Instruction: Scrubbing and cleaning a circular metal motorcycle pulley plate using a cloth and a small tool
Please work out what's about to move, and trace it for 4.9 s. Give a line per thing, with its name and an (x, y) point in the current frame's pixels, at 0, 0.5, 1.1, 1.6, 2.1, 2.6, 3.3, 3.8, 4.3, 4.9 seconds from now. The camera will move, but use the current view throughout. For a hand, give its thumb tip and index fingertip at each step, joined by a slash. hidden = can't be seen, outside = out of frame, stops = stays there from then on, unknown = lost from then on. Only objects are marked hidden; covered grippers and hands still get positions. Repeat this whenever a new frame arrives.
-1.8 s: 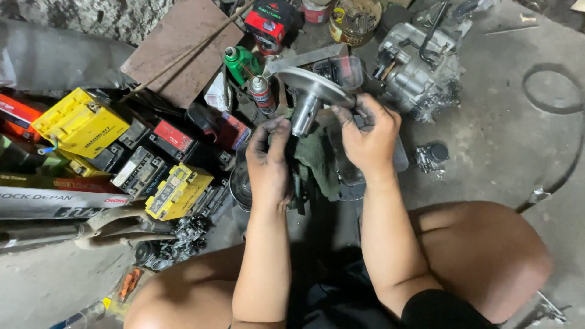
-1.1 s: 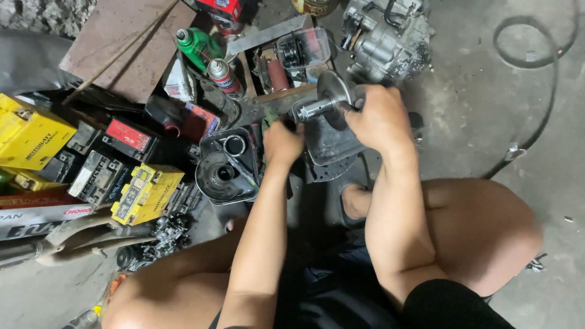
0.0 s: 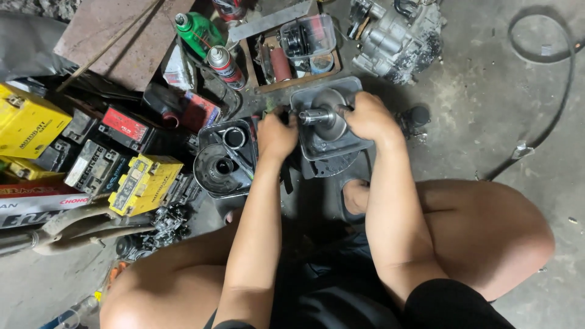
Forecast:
metal pulley half with shaft: (326, 115) (326, 127) (324, 130) (319, 133) (325, 123) stops
small dark cleaning brush: (239, 162) (239, 162) (239, 162) (239, 162) hidden hidden hidden (213, 147) hidden hidden
left hand: (292, 116)/(285, 112) (298, 120)/(282, 108) (297, 121)/(289, 114) (281, 118)/(277, 118) (253, 116)/(252, 117) (179, 109)/(195, 76) (185, 160)/(183, 165) (182, 173)/(183, 170) (179, 174)/(178, 170) (198, 163)/(189, 161)
right hand: (341, 112)/(348, 111) (349, 128)/(352, 126) (331, 137)/(335, 124) (324, 129)/(331, 111) (267, 127)/(270, 121) (246, 97)/(254, 65) (220, 177)/(215, 158) (236, 168)/(241, 160) (229, 155)/(236, 144) (227, 156)/(234, 149)

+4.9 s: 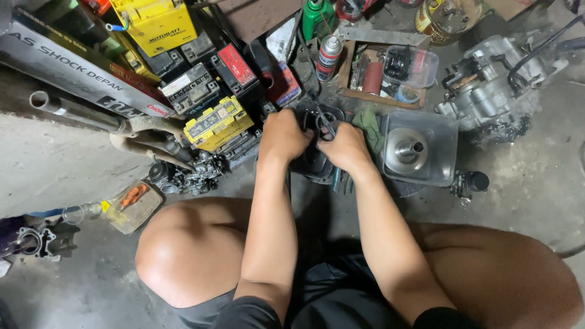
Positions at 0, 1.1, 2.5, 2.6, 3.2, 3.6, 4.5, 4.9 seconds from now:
circular metal pulley plate with center hole: (312, 146) (330, 126) (314, 106) (311, 105) (315, 113) (312, 124) (304, 123) (302, 123)
small dark cleaning brush: hidden hidden (321, 156) (321, 151) (335, 116) (324, 120) (329, 133) (330, 139)
left hand: (307, 133)/(293, 127) (303, 112)/(306, 114) (291, 95)/(293, 98) (286, 94)/(290, 98) (293, 96)/(297, 100) (297, 98)/(300, 107) (287, 99)/(292, 104) (280, 96)/(289, 101)
right hand: (319, 138)/(324, 135) (332, 140)/(337, 126) (345, 151)/(342, 147) (351, 150)/(345, 148) (349, 131)/(348, 120) (337, 138)/(333, 127) (346, 153)/(342, 148) (350, 150)/(345, 143)

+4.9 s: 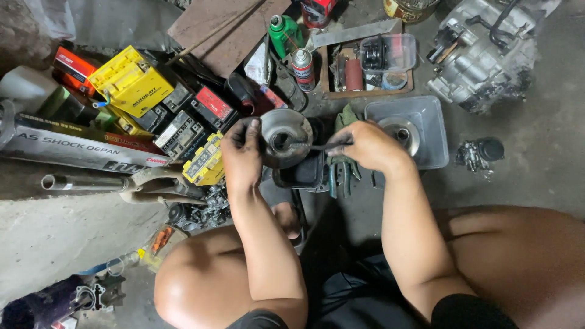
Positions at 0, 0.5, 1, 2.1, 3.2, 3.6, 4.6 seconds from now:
circular metal pulley plate with center hole: (284, 138) (283, 138) (283, 136) (283, 121) (278, 113) (275, 110) (290, 116)
small dark cleaning brush: (315, 146) (320, 145) (319, 136) (319, 139) (330, 120) (319, 138) (326, 122)
left hand: (252, 121)/(262, 123) (254, 121)/(262, 120) (249, 120)/(258, 122) (251, 116)/(257, 119) (242, 115)/(249, 117) (239, 115)/(247, 116) (258, 113)/(264, 113)
right hand: (333, 154)/(329, 148) (338, 149)/(333, 144) (335, 144)/(333, 137) (332, 150)/(331, 142) (340, 137)/(340, 127) (331, 150)/(329, 140) (337, 137)/(339, 127)

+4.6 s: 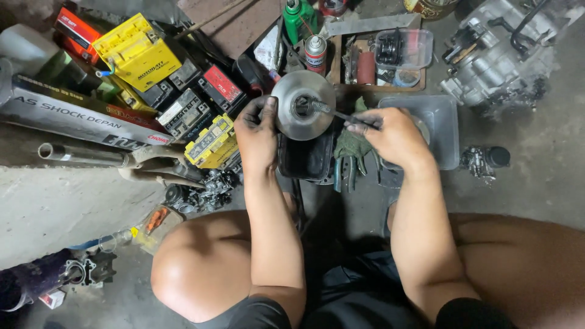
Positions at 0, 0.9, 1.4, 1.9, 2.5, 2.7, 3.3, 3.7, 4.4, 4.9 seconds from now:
circular metal pulley plate with center hole: (303, 105) (310, 116) (308, 114) (307, 113) (309, 115) (314, 116) (321, 117) (324, 119) (313, 113) (312, 112)
small dark cleaning brush: (340, 114) (335, 117) (326, 129) (327, 133) (342, 132) (345, 119) (353, 122) (345, 114) (344, 130) (339, 132)
left hand: (271, 99)/(277, 100) (280, 102)/(287, 105) (279, 103)/(285, 105) (275, 102)/(281, 105) (277, 103)/(285, 106) (283, 102)/(290, 105) (290, 100)/(297, 105) (296, 101)/(301, 104) (281, 98)/(288, 103) (281, 99)/(288, 104)
right hand: (350, 130)/(352, 120) (349, 134)/(346, 123) (341, 144)/(340, 135) (342, 145)/(342, 135) (360, 143)/(357, 133) (359, 134)/(357, 122) (359, 135)/(358, 123) (358, 134)/(359, 122) (366, 144)/(363, 134) (356, 145)/(354, 134)

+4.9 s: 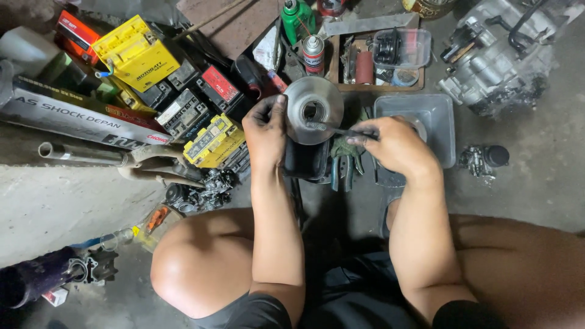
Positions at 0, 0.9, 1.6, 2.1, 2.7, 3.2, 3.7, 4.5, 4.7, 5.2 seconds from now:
circular metal pulley plate with center hole: (312, 111) (314, 115) (311, 117) (306, 113) (302, 109) (316, 116) (328, 141) (283, 103) (289, 102) (292, 100)
small dark cleaning brush: (338, 131) (347, 110) (331, 123) (325, 139) (335, 131) (375, 93) (344, 107) (341, 127) (328, 146) (323, 155)
left hand: (280, 97)/(287, 102) (284, 101)/(291, 104) (286, 102)/(292, 106) (274, 101)/(281, 103) (271, 101)/(276, 102) (282, 101)/(288, 103) (324, 137)/(310, 118) (263, 105)/(263, 110) (270, 101)/(271, 105) (272, 102)/(273, 105)
right hand: (355, 143)/(353, 132) (361, 128)/(363, 117) (345, 135)/(344, 124) (342, 148)/(341, 138) (350, 143)/(351, 136) (349, 116)/(350, 110) (341, 130)/(341, 125) (361, 130)/(370, 136) (354, 149)/(355, 148) (346, 151)/(347, 150)

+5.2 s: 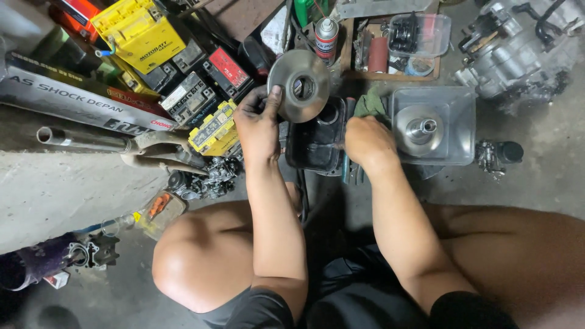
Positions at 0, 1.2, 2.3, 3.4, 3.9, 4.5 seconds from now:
circular metal pulley plate with center hole: (299, 86) (295, 86) (309, 102) (321, 106) (296, 96) (309, 110)
small dark cleaning brush: (328, 145) (344, 104) (346, 87) (338, 95) (348, 91) (342, 94)
left hand: (277, 87)/(278, 91) (264, 84)/(267, 86) (283, 94)/(284, 96) (305, 99)/(302, 98) (266, 91)/(270, 91) (287, 102)/(286, 100)
right hand: (352, 141)/(354, 140) (352, 110)/(354, 105) (369, 101)/(367, 97) (360, 108)/(356, 101) (373, 102)/(370, 99) (369, 105)/(367, 100)

